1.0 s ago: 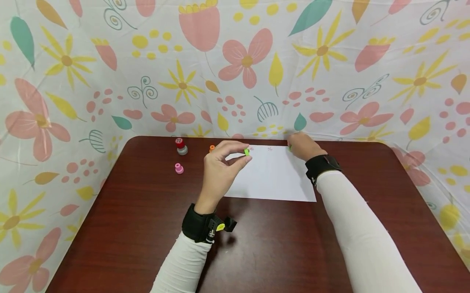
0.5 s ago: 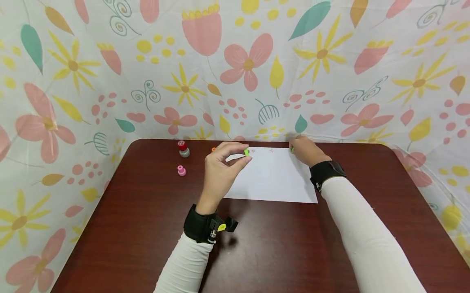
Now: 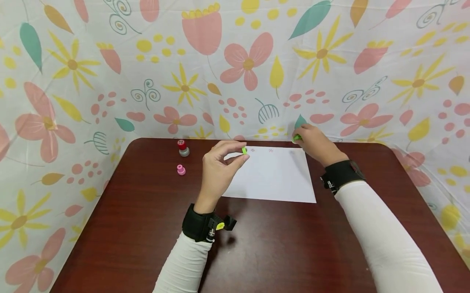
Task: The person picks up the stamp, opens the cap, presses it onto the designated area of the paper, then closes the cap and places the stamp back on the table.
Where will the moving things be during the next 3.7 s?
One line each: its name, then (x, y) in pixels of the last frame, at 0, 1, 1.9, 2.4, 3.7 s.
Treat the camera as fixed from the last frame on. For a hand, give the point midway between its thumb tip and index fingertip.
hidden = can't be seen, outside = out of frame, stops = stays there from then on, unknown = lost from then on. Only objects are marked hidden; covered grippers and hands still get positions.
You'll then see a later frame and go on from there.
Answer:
green stamp: (297, 138) (278, 152) (271, 162) (268, 161) (211, 163)
small green stamp cap: (245, 151) (256, 155) (261, 161) (258, 161) hidden
left hand: (254, 150) (266, 156) (272, 159) (268, 162) (219, 164)
right hand: (301, 141) (283, 155) (275, 164) (277, 161) (277, 161)

